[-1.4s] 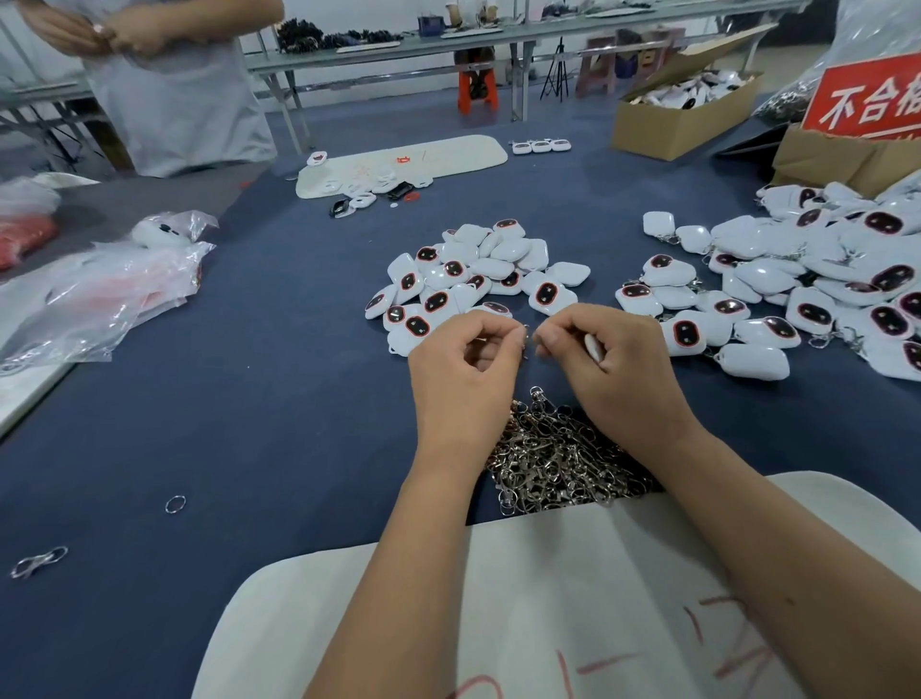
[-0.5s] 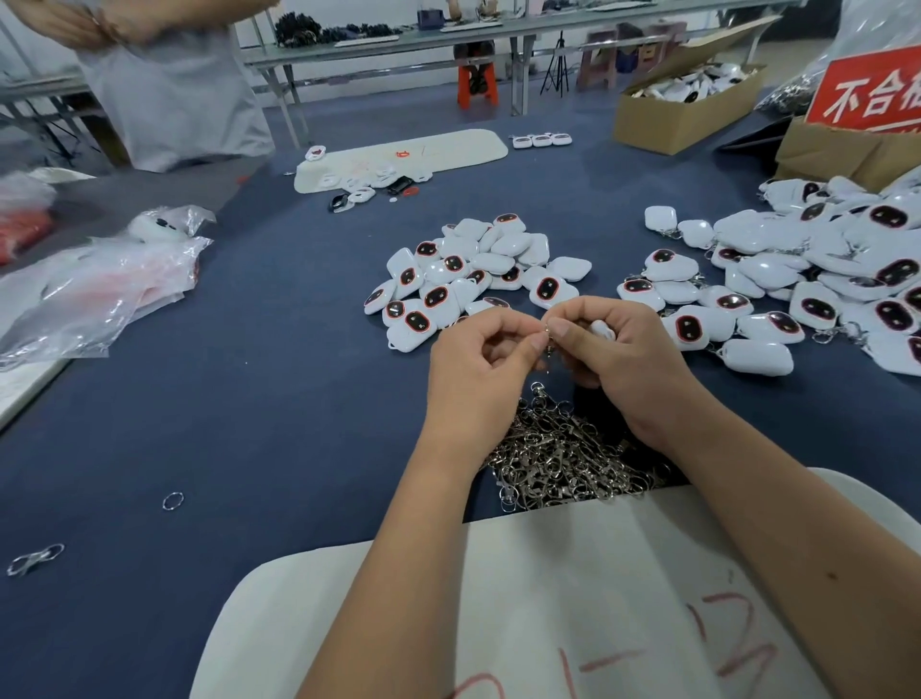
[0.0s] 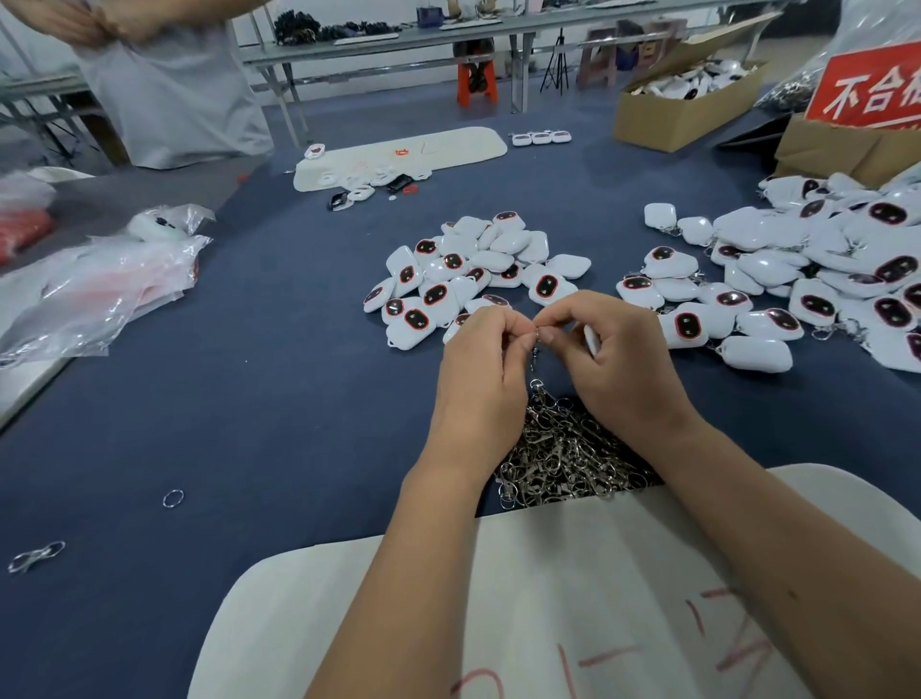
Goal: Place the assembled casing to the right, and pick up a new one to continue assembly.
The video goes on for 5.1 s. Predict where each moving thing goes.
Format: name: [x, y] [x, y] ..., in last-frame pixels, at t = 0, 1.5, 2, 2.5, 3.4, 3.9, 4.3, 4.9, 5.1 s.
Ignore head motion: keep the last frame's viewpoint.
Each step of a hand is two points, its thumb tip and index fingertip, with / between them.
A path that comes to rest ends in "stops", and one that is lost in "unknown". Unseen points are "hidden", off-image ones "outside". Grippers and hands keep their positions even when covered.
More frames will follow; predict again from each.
white casing with red-rimmed black face: [590, 339] [582, 327] [571, 306] [578, 326] [578, 329] [579, 326] [557, 328] [572, 314] [569, 315]
metal keychain buckle: [535, 355] [523, 341] [534, 354] [540, 361] [546, 364] [552, 340] [525, 335] [542, 333] [542, 326]
left hand: [521, 333]/[535, 345] [502, 333]/[519, 341] [511, 343]/[527, 353] [518, 346]/[535, 361] [504, 373]/[533, 367] [546, 336]/[554, 331] [516, 337]/[521, 341] [529, 346]/[535, 324] [537, 337]/[544, 331]
right hand: [549, 334]/[538, 333] [547, 337]/[564, 302] [550, 315]/[550, 291] [568, 302]/[561, 318] [569, 312]/[567, 325] [582, 317]/[576, 312] [554, 299]/[553, 322] [594, 273]/[557, 302] [592, 272]/[555, 302]

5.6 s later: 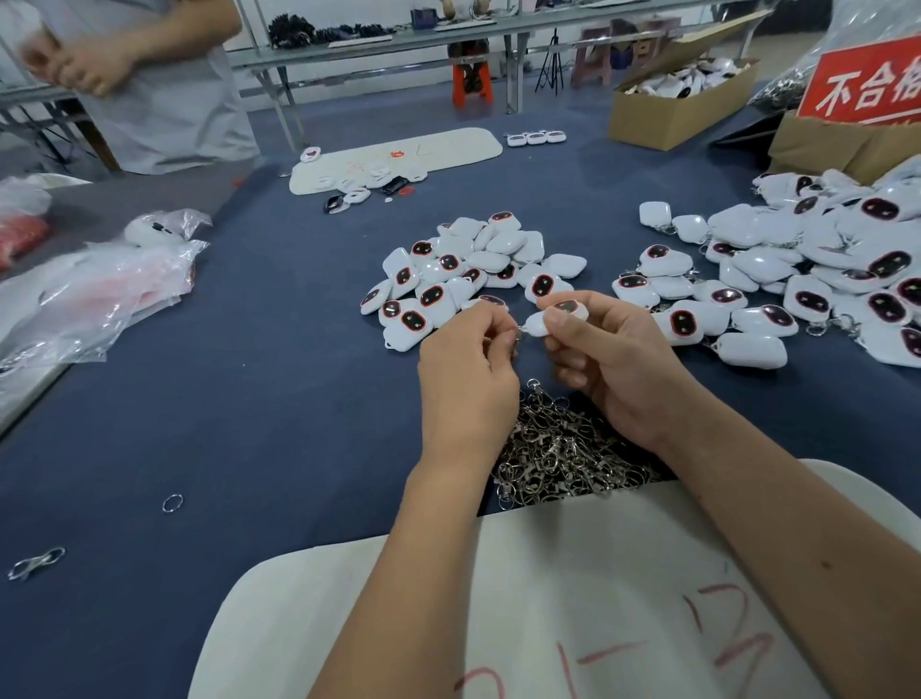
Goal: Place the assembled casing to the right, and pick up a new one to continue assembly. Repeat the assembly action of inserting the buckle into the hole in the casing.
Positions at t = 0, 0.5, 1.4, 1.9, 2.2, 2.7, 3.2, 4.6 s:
white casing with red-rimmed black face: [555, 317] [557, 307] [569, 302] [692, 288] stops
metal keychain buckle: [515, 337] [530, 323] [536, 325] [603, 318] [647, 314] [647, 314] hidden hidden
white casing with red-rimmed black face: hidden hidden hidden hidden [489, 330] [510, 330] [601, 317] [585, 333]
metal keychain buckle: hidden hidden hidden hidden hidden hidden [521, 389] [522, 326]
left hand: [502, 335]/[516, 345] [525, 326]/[520, 316] [525, 343]/[530, 334] [544, 350]/[506, 313] [516, 354]/[510, 328] [527, 346]/[509, 295] [560, 388]/[529, 388] [503, 336]/[488, 322]
right hand: [548, 315]/[537, 306] [560, 302]/[538, 293] [566, 295]/[555, 291] [630, 300]/[700, 254] [562, 331]/[551, 311] [532, 328]/[524, 311] [590, 299]/[583, 308] [545, 319]/[543, 336]

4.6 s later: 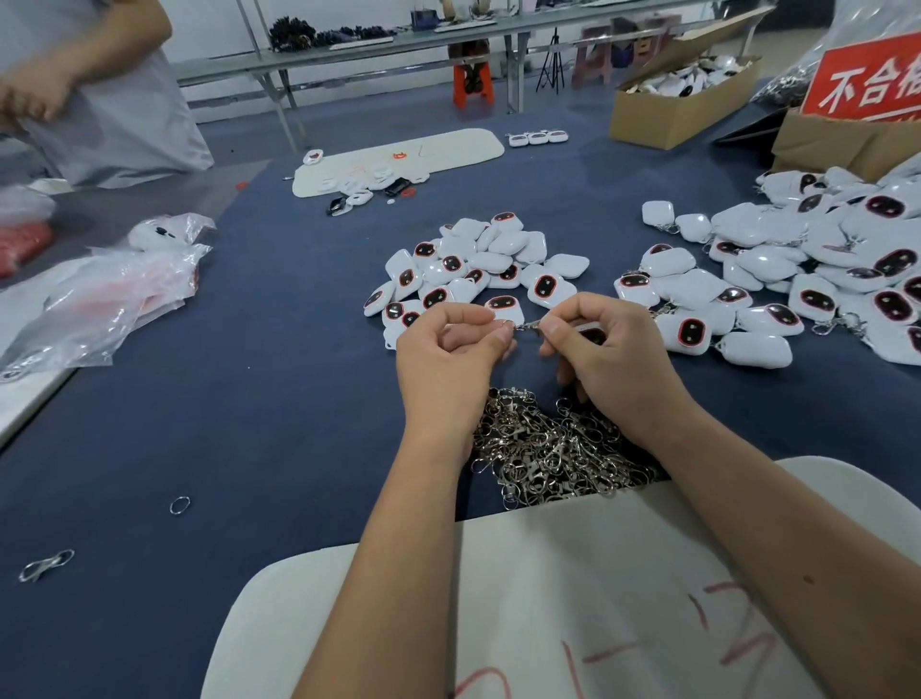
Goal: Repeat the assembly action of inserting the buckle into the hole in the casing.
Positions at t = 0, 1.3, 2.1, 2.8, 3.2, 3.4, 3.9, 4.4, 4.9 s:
white casing with red-rimmed black face: [589, 334] [580, 339] [588, 337] [593, 334] [594, 332] [596, 329] [592, 308] [564, 310] [578, 318]
metal keychain buckle: [525, 327] [524, 349] [532, 350] [533, 348] [534, 341] [536, 338] [542, 347] [556, 352] [560, 357]
left hand: [506, 338]/[492, 323] [511, 329]/[522, 338] [514, 333]/[529, 335] [510, 329]/[523, 351] [508, 321]/[525, 340] [508, 322]/[524, 337] [519, 333]/[529, 350] [538, 348]/[544, 367] [541, 349]/[548, 367]
right hand: [549, 320]/[547, 337] [533, 334]/[529, 336] [533, 327]/[531, 334] [543, 328]/[538, 337] [543, 324]/[538, 329] [544, 321]/[542, 327] [577, 312]/[570, 280] [555, 317]/[559, 282] [568, 310]/[583, 304]

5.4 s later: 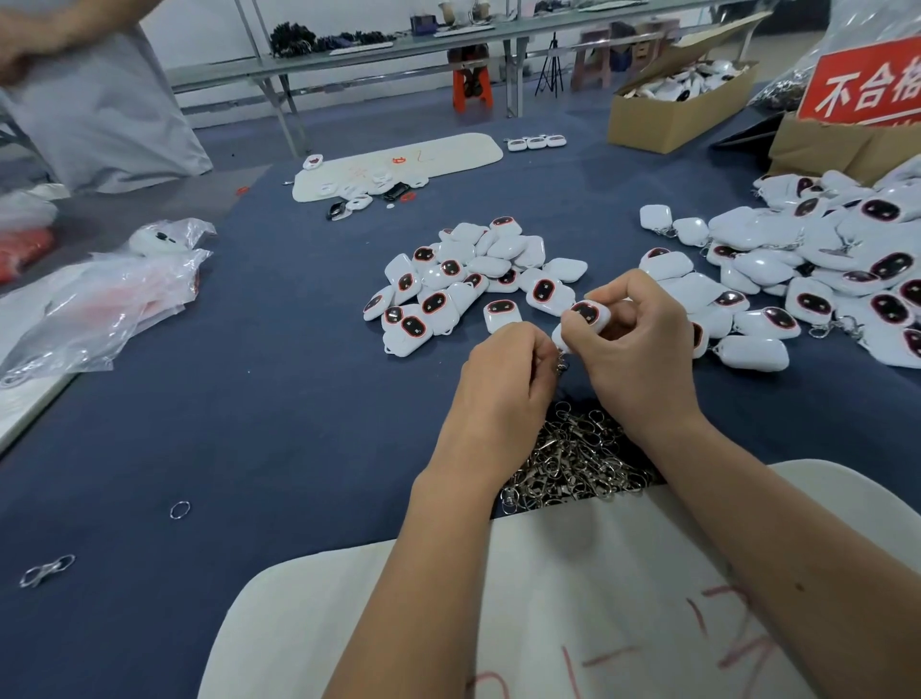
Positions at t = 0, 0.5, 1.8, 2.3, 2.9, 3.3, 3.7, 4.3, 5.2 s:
white casing with red-rimmed black face: [581, 324] [580, 326] [560, 309] [564, 310] [561, 312] [556, 306] [559, 310] [561, 306] [554, 312]
metal keychain buckle: [560, 366] [555, 369] [527, 338] [535, 365] [537, 363] [518, 321] [520, 325] [522, 324] [488, 334]
left hand: [539, 357]/[547, 370] [532, 356]/[541, 375] [513, 328]/[513, 321] [515, 354]/[531, 350] [522, 350]/[532, 341] [516, 329]/[511, 317] [510, 336]/[513, 321] [517, 334]/[513, 320] [507, 333]/[507, 326]
right hand: [572, 314]/[592, 319] [574, 317]/[597, 320] [549, 309]/[545, 298] [549, 304]/[552, 315] [549, 304]/[553, 313] [555, 304]/[551, 295] [554, 303]/[553, 301] [555, 296]/[554, 301] [545, 307]/[552, 301]

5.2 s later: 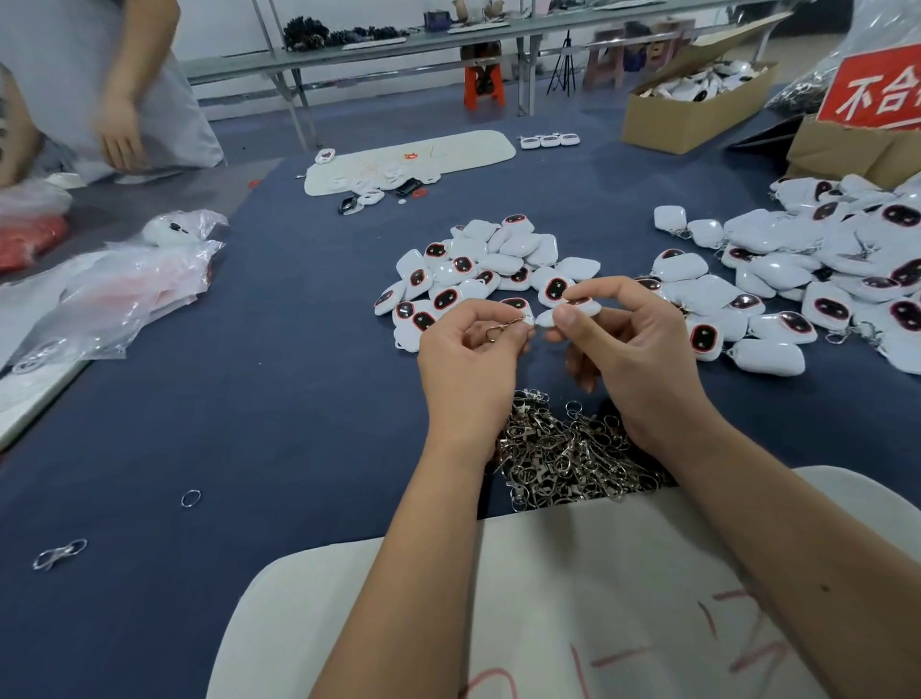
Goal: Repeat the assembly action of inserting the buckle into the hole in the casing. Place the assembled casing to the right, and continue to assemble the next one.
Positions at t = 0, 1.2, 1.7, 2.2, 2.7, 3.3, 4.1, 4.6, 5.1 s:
white casing with red-rimmed black face: [568, 311] [569, 308] [563, 316] [651, 294] [639, 293] stops
metal keychain buckle: [501, 331] [531, 323] [529, 346] [591, 326] hidden hidden hidden hidden hidden
white casing with red-rimmed black face: [517, 310] [517, 310] [517, 310] [517, 310] [545, 354] [645, 315] [622, 335] [606, 348] [606, 346]
metal keychain buckle: hidden hidden hidden hidden hidden hidden [555, 377] [538, 340] [537, 335]
left hand: [520, 331]/[521, 324] [518, 325]/[525, 324] [509, 342]/[520, 352] [561, 356]/[542, 324] [515, 347]/[537, 336] [626, 409]/[609, 394] [540, 370]/[542, 365] [529, 354]/[531, 339] [529, 340]/[512, 331]
right hand: [559, 306]/[566, 300] [566, 304]/[564, 298] [550, 321]/[561, 305] [625, 292]/[647, 275] [568, 332]/[556, 304] [639, 290]/[639, 268] [622, 309]/[601, 305] [556, 338]/[545, 335] [554, 335]/[549, 334]

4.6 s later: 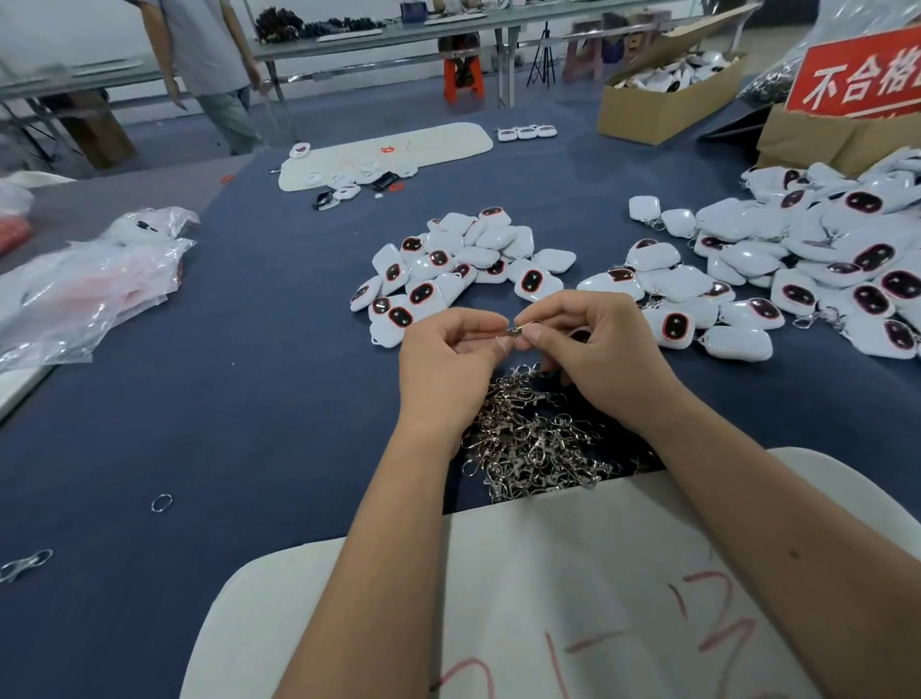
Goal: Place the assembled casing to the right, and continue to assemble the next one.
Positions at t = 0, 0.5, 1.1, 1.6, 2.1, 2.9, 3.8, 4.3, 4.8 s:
white casing with red-rimmed black face: [578, 337] [579, 336] [577, 334] [574, 338] [560, 345] [581, 334] stops
metal keychain buckle: [514, 331] [512, 326] [504, 341] [475, 344] [505, 345] [529, 347] [521, 347] [525, 333] [523, 343]
left hand: [506, 345]/[506, 331] [504, 332]/[487, 323] [495, 333]/[492, 322] [449, 348]/[467, 312] [489, 353]/[501, 336] [515, 335]/[523, 335] [510, 339]/[519, 343] [515, 324]/[521, 329] [514, 325]/[518, 331]
right hand: [531, 329]/[520, 327] [530, 326]/[524, 325] [526, 329]/[519, 331] [531, 329]/[523, 318] [514, 345]/[505, 329] [528, 326]/[519, 325] stops

